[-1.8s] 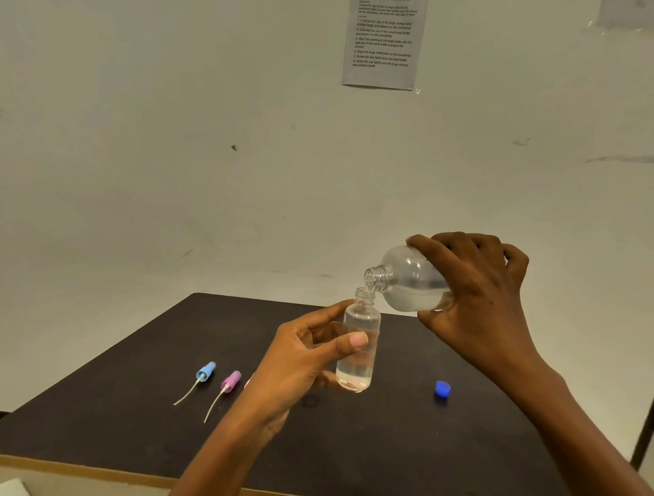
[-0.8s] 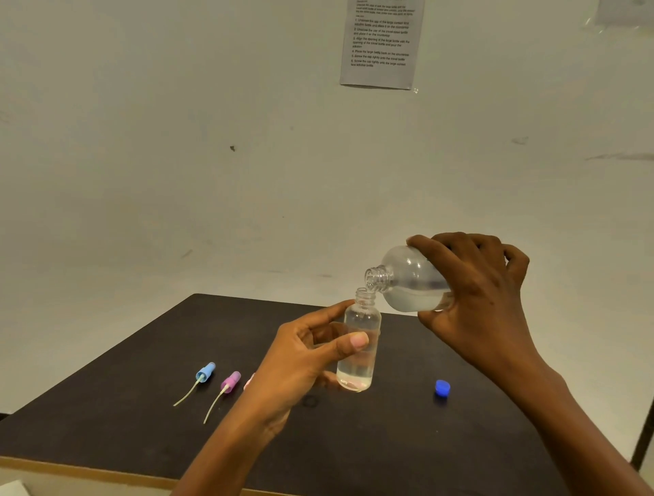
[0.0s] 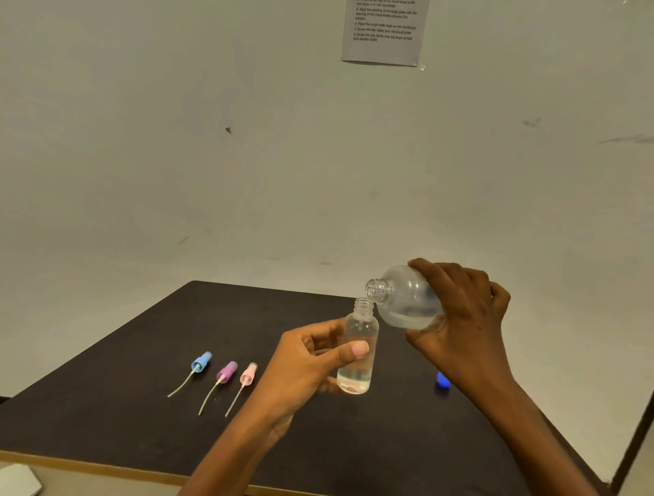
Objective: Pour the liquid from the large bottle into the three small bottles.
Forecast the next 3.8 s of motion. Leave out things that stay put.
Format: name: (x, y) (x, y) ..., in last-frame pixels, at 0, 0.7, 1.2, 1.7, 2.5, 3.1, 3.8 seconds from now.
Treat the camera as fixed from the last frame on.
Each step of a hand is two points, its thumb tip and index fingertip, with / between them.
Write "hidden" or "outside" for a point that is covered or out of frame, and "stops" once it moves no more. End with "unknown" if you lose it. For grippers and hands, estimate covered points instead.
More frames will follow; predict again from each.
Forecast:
large clear plastic bottle: (419, 298) (395, 380) (397, 376) stops
small clear bottle: (358, 348) (338, 367) (334, 357) (333, 354) stops
small yellow bottle: hidden (292, 363) (292, 363) (292, 363) (292, 363) (292, 363) (320, 355)
left hand: (366, 350)/(366, 319) (344, 371)/(341, 354) (343, 359)/(333, 344) (340, 356)/(330, 341) (341, 362)/(312, 340) (299, 359)/(271, 336) (331, 348)/(322, 330)
right hand: (406, 323)/(412, 263) (371, 385)/(391, 351) (365, 372)/(399, 348) (368, 373)/(404, 346) (366, 372)/(403, 346) (371, 375)/(406, 347) (375, 371)/(404, 343)

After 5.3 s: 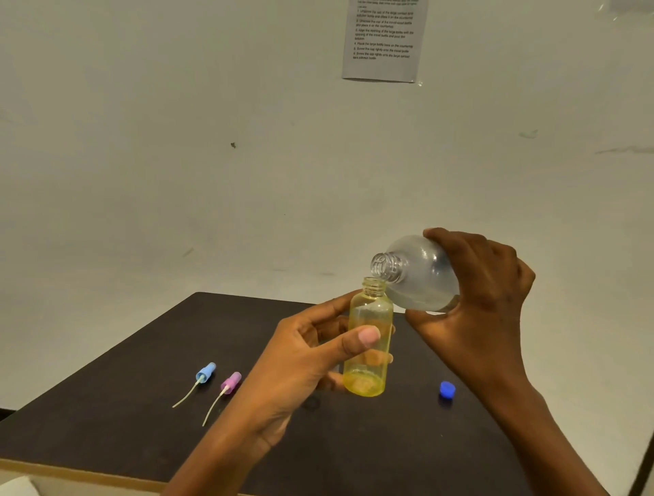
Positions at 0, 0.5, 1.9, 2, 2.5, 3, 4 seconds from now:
right hand: (401, 293)/(426, 235) (404, 298)/(419, 231) (410, 292)/(416, 227) (410, 290)/(416, 227) (413, 287)/(415, 226) stops

